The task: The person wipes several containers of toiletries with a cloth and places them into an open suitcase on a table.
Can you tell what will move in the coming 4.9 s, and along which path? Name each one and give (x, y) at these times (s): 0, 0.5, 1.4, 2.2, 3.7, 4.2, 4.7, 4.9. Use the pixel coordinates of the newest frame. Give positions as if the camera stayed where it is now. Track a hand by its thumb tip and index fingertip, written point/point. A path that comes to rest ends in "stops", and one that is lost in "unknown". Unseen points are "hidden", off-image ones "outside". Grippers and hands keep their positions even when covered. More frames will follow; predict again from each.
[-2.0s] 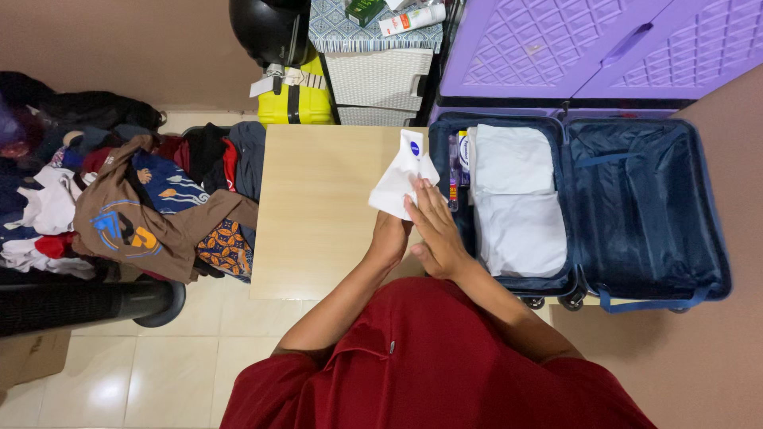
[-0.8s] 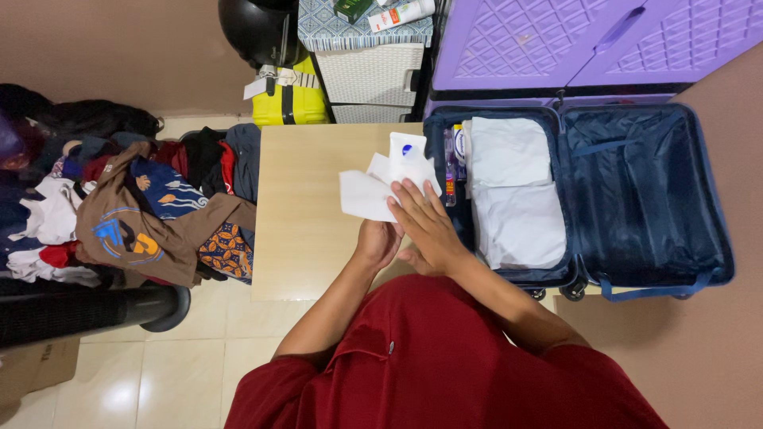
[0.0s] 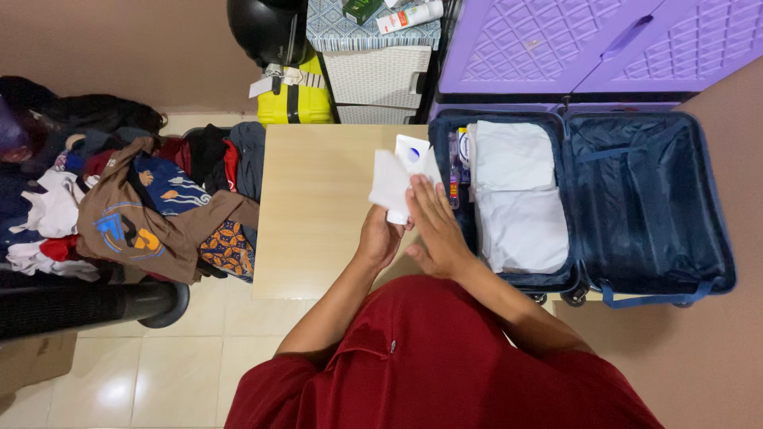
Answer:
white Nivea tube with blue logo: (409, 167) (403, 201) (404, 213) (422, 208) (416, 166) (412, 190) (412, 159) (412, 178)
white tissue cloth: (392, 185) (391, 153) (390, 168) (417, 179) (370, 203) (405, 147) (390, 178) (416, 134)
left hand: (387, 194)/(406, 190) (389, 199)/(409, 186) (390, 203)/(408, 198) (391, 210)/(416, 208) (399, 209)/(385, 186) (415, 211)/(398, 183) (402, 199)/(393, 182) (416, 207)/(400, 178)
right hand: (408, 245)/(410, 186) (401, 218)/(406, 161) (412, 223)/(407, 178) (441, 179)/(442, 175) (401, 254)/(388, 206) (421, 199)/(423, 146) (413, 237)/(411, 184) (428, 209)/(436, 157)

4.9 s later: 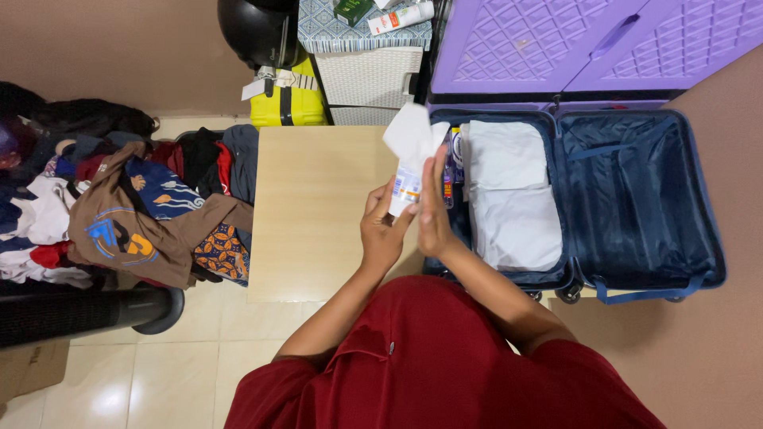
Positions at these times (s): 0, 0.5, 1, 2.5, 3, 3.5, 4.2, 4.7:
white Nivea tube with blue logo: (409, 179) (404, 159) (379, 177) (458, 200) (451, 214) (449, 215) (455, 193) (452, 196)
white tissue cloth: (412, 135) (405, 210) (411, 202) (468, 237) (528, 240) (532, 248) (532, 253) (530, 254)
left hand: (414, 208)/(397, 179) (392, 194)/(385, 170) (401, 199)/(382, 172) (472, 222)/(463, 196) (464, 229)/(449, 224) (454, 232)/(442, 222) (462, 202)/(451, 195) (465, 212)/(450, 201)
right hand: (425, 210)/(432, 157) (429, 226)/(418, 184) (429, 215)/(420, 198) (469, 219)/(462, 225) (544, 242)/(535, 247) (547, 251)/(538, 255) stops

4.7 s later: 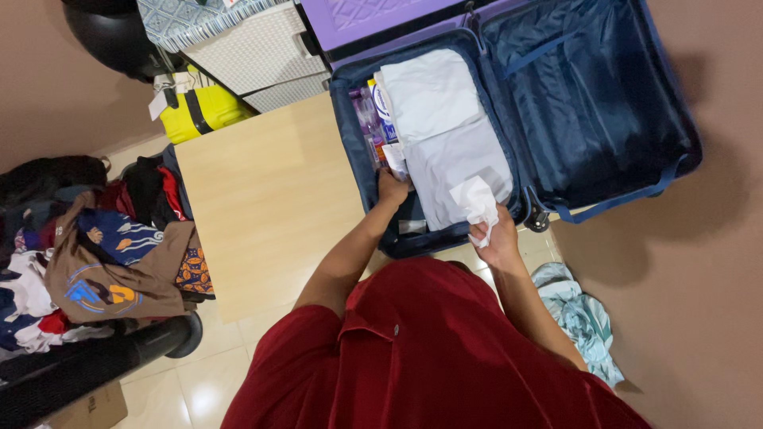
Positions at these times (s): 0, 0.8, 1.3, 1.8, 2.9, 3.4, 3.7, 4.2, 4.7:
white Nivea tube with blue logo: (395, 160) (389, 171) (381, 140) (392, 166) (405, 185) (405, 185) (398, 176) (394, 155) (395, 155)
left hand: (412, 173)/(395, 166) (410, 182)/(386, 173) (397, 158)/(378, 154) (402, 179)/(381, 170) (409, 192)/(401, 193) (411, 197)/(392, 183) (403, 188)/(386, 168) (403, 168)/(385, 151) (405, 169)/(381, 150)

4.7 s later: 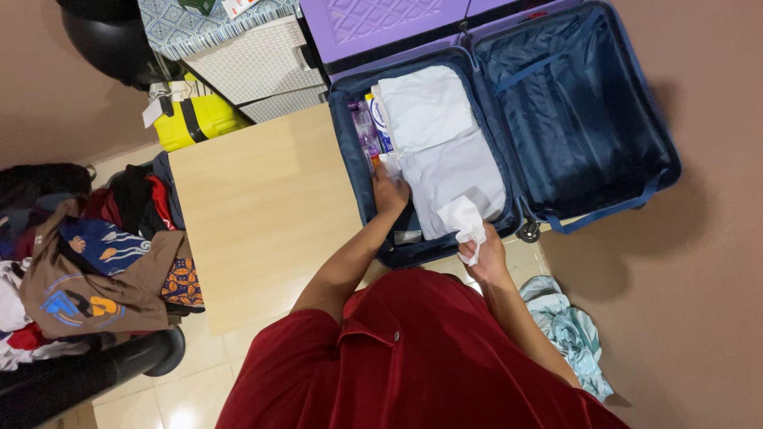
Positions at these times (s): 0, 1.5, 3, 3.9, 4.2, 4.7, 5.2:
white Nivea tube with blue logo: (391, 167) (391, 171) (359, 115) (393, 180) stops
white tissue cloth: (463, 222) (458, 226) (472, 231) (468, 225) (466, 227) (463, 225) (431, 221)
left hand: (401, 180)/(377, 161) (408, 191)/(387, 173) (372, 137)/(352, 114) (405, 204)/(384, 186) (409, 196)/(387, 182) (408, 195)/(389, 178) (403, 202)/(386, 186)
right hand: (481, 220)/(470, 226) (477, 224)/(465, 232) (490, 231)/(477, 239) (488, 225)/(474, 232) (486, 225)/(474, 231) (482, 225)/(470, 232) (449, 213)/(435, 217)

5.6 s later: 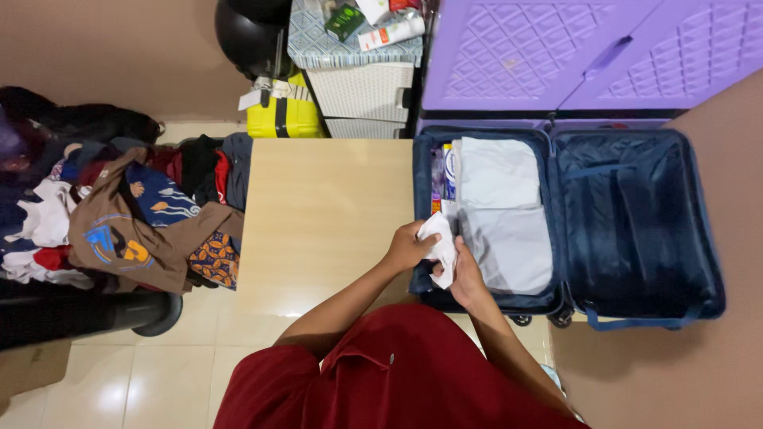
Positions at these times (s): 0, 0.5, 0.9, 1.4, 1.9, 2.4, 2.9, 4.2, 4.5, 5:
white tissue cloth: (439, 244) (418, 237) (420, 264) (395, 225) (302, 191) (296, 215) (298, 176) (292, 239) (310, 227) (329, 235)
white tube with orange band: (391, 33) (391, 33) (394, 25) (377, 127) (345, 203) (331, 197) (333, 216) (325, 209) (314, 199) (313, 214)
left hand: (440, 238)/(438, 233) (379, 63)/(365, 37) (378, 29)/(375, 20) (365, 145)/(367, 128) (324, 220)/(340, 199) (317, 216)/(324, 187) (310, 225)/(330, 203) (309, 234)/(320, 202) (306, 215)/(307, 189) (290, 214)/(306, 185)
right hand: (458, 239)/(439, 243) (437, 239)/(423, 238) (438, 267)/(430, 261) (404, 235)/(400, 225) (311, 233)/(319, 199) (292, 263)/(315, 222) (296, 230)/(324, 184) (304, 236)/(310, 205) (312, 248)/(312, 240) (332, 239)/(328, 226)

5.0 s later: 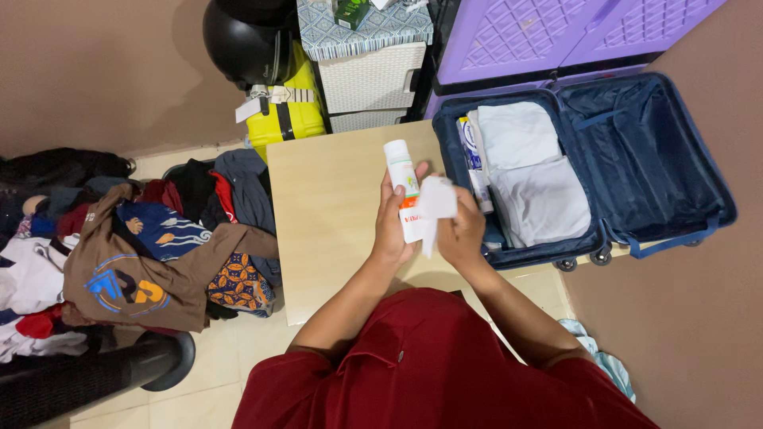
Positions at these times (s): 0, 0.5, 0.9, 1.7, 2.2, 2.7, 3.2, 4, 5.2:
white tissue cloth: (436, 203) (411, 172) (426, 183) (436, 161) (437, 157) (422, 190) (441, 167) (423, 215) (474, 191)
white tube with orange band: (405, 191) (404, 211) (394, 186) (402, 190) (401, 188) (378, 170) (400, 180) (397, 183) (450, 187)
left hand: (401, 188)/(400, 161) (395, 192)/(420, 176) (381, 183)/(394, 156) (393, 185)/(396, 161) (387, 178)/(411, 168) (370, 174)/(373, 158) (390, 187)/(383, 166) (387, 191)/(378, 169) (427, 213)/(426, 195)
right hand: (440, 206)/(434, 194) (404, 228)/(407, 179) (407, 263)/(409, 206) (405, 233)/(420, 182) (401, 233)/(418, 181) (393, 261)/(405, 211) (448, 189)/(451, 170) (440, 198)/(431, 205) (496, 158)/(483, 168)

